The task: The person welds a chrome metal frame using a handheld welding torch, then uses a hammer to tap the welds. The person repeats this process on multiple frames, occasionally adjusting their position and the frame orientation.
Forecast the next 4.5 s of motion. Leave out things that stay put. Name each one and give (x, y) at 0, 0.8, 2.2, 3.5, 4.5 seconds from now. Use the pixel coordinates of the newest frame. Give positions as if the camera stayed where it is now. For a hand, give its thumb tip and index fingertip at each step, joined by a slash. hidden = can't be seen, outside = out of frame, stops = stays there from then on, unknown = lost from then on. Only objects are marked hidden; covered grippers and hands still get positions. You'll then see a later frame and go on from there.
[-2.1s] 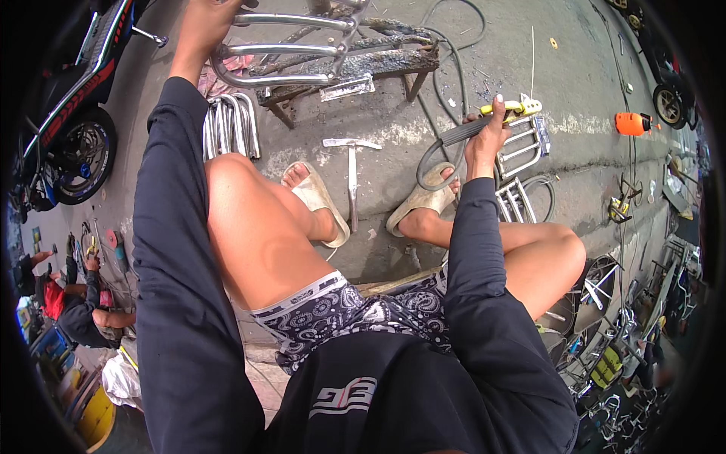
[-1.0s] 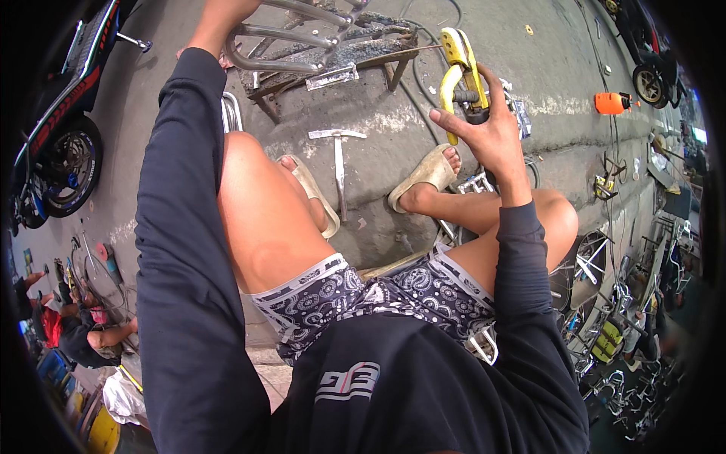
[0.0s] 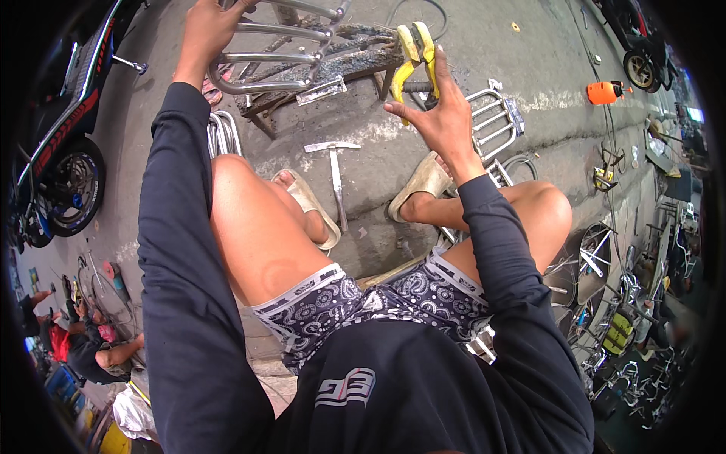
chrome tube rack frame: (276, 43) (277, 43) (275, 40) (264, 61) (244, 80)
yellow welding electrode holder: (420, 70) (439, 67) (414, 72) (444, 120) (423, 157)
left hand: outside outside outside (239, 3)/outside (180, 48)/(172, 43)
right hand: (387, 111)/(443, 46) (404, 87)/(457, 50) (388, 108)/(437, 47) (407, 167)/(468, 96) (390, 207)/(447, 134)

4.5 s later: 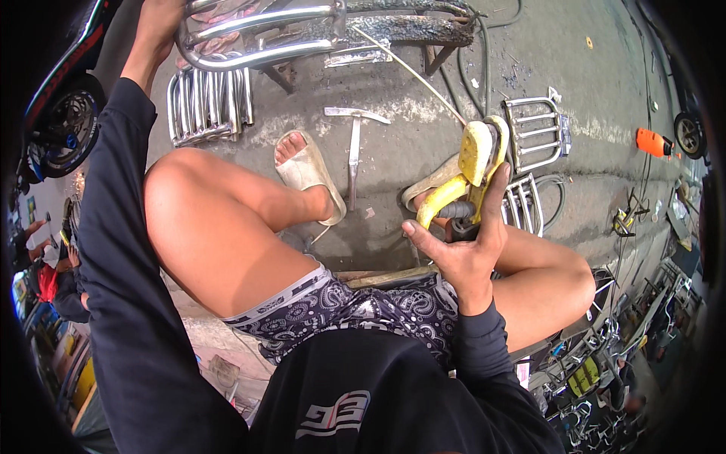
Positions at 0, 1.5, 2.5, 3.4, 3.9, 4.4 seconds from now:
chrome tube rack frame: (263, 20) (274, 4) (274, 6) stops
yellow welding electrode holder: (470, 179) (470, 154) (461, 159) (452, 152) (457, 149) (455, 147)
right hand: (410, 225)/(509, 162) (415, 195)/(506, 136) (399, 206)/(504, 141) (394, 204)/(493, 131) (395, 199)/(495, 132) (394, 195)/(497, 127)

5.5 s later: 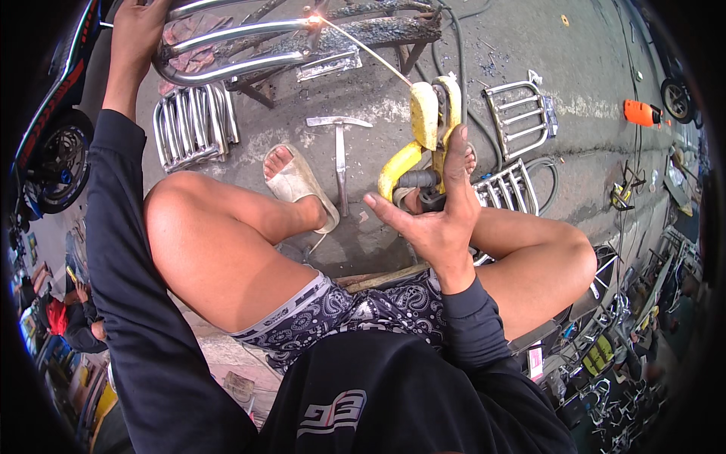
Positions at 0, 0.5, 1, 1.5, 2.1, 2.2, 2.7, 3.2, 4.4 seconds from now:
chrome tube rack frame: (236, 30) (243, 26) (251, 19) (266, 11) (271, 3) (280, 3) (253, 17) stops
yellow welding electrode holder: (429, 144) (459, 153) (474, 159) (501, 162) (504, 158) (496, 137) (452, 102) stops
steel chipping hammer: (339, 148) (339, 148) (339, 148) (339, 148) (339, 148) (339, 148) (339, 148) (340, 148) (364, 47)
right hand: (376, 196)/(467, 122) (390, 197)/(501, 133) (402, 203)/(519, 147) (414, 201)/(534, 155) (492, 140)/(512, 136) (495, 123)/(492, 122) (450, 104)/(446, 107) (340, 175)/(352, 172) (372, 87)/(376, 87)

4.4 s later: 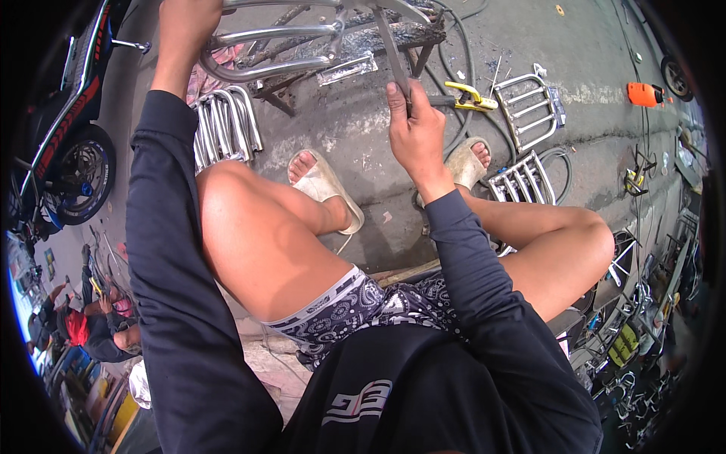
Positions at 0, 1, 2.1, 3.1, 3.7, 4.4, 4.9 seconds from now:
chrome tube rack frame: (276, 32) (274, 22) (271, 7) outside outside outside (284, 3)
yellow welding electrode holder: (467, 100) (467, 100) (467, 100) (467, 100) (467, 100) (462, 99) (548, 73)
steel chipping hammer: (390, 48) (375, 43) (379, 34) (426, 148) (380, 157) (383, 172) (383, 172)
right hand: (390, 87)/(393, 87) (383, 89)/(387, 91) (378, 80)/(386, 80) (405, 161)/(411, 164) (383, 169)/(386, 163) (453, 80)/(440, 96) (557, 62)/(532, 60)

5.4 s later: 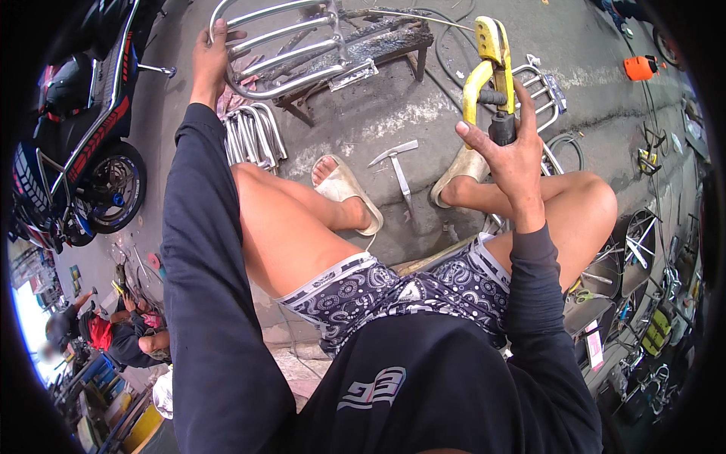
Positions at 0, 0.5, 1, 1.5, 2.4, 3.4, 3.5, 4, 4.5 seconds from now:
chrome tube rack frame: (281, 40) (272, 66) (278, 65) (278, 47) (314, 49) (342, 42) (346, 49) (350, 58) (346, 59)
yellow welding electrode holder: (493, 85) (463, 94) (473, 94) (494, 92) (471, 94) stops
steel chipping hammer: (398, 169) (398, 169) (398, 169) (398, 169) (395, 163) (365, 105) (340, 93) (324, 97) (313, 90)
left hand: (223, 21)/(228, 25) (211, 57)/(221, 63) (213, 55)/(220, 58) (226, 34)/(226, 32) (261, 28)/(258, 33) (288, 32)/(280, 30) (283, 39)/(280, 36) (285, 40)/(276, 38) (285, 39)/(279, 32)
right hand: (459, 126)/(511, 84) (441, 153)/(489, 83) (446, 146)/(494, 85) (481, 87)/(483, 94) (394, 182)/(404, 174) (385, 136)/(393, 121) (363, 127)/(368, 112) (355, 127)/(358, 114) (349, 120)/(350, 109)

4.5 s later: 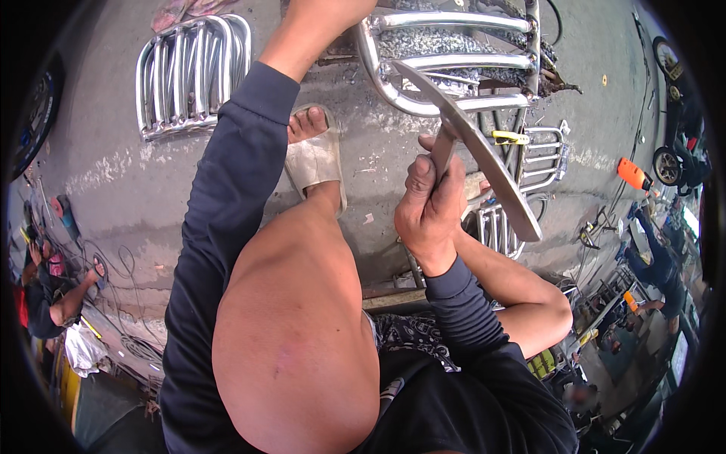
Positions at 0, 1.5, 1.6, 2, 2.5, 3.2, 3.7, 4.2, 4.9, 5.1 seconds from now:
chrome tube rack frame: (450, 48) (446, 49) (446, 50) (443, 49) (444, 49) (441, 46) (442, 51) (436, 54) (431, 54) (437, 56)
steel chipping hammer: (448, 138) (460, 157) (467, 176) (432, 136) (441, 112) (460, 95) (469, 120) (489, 139) (458, 145) (469, 169)
right hand: (415, 156)/(421, 135) (412, 163)/(416, 142) (417, 165)/(422, 144) (402, 167)/(415, 138) (409, 152)/(413, 133) (400, 127)/(406, 112) (398, 123)/(404, 111) (425, 156)/(428, 138) (407, 164)/(412, 147) (413, 177)/(420, 157)

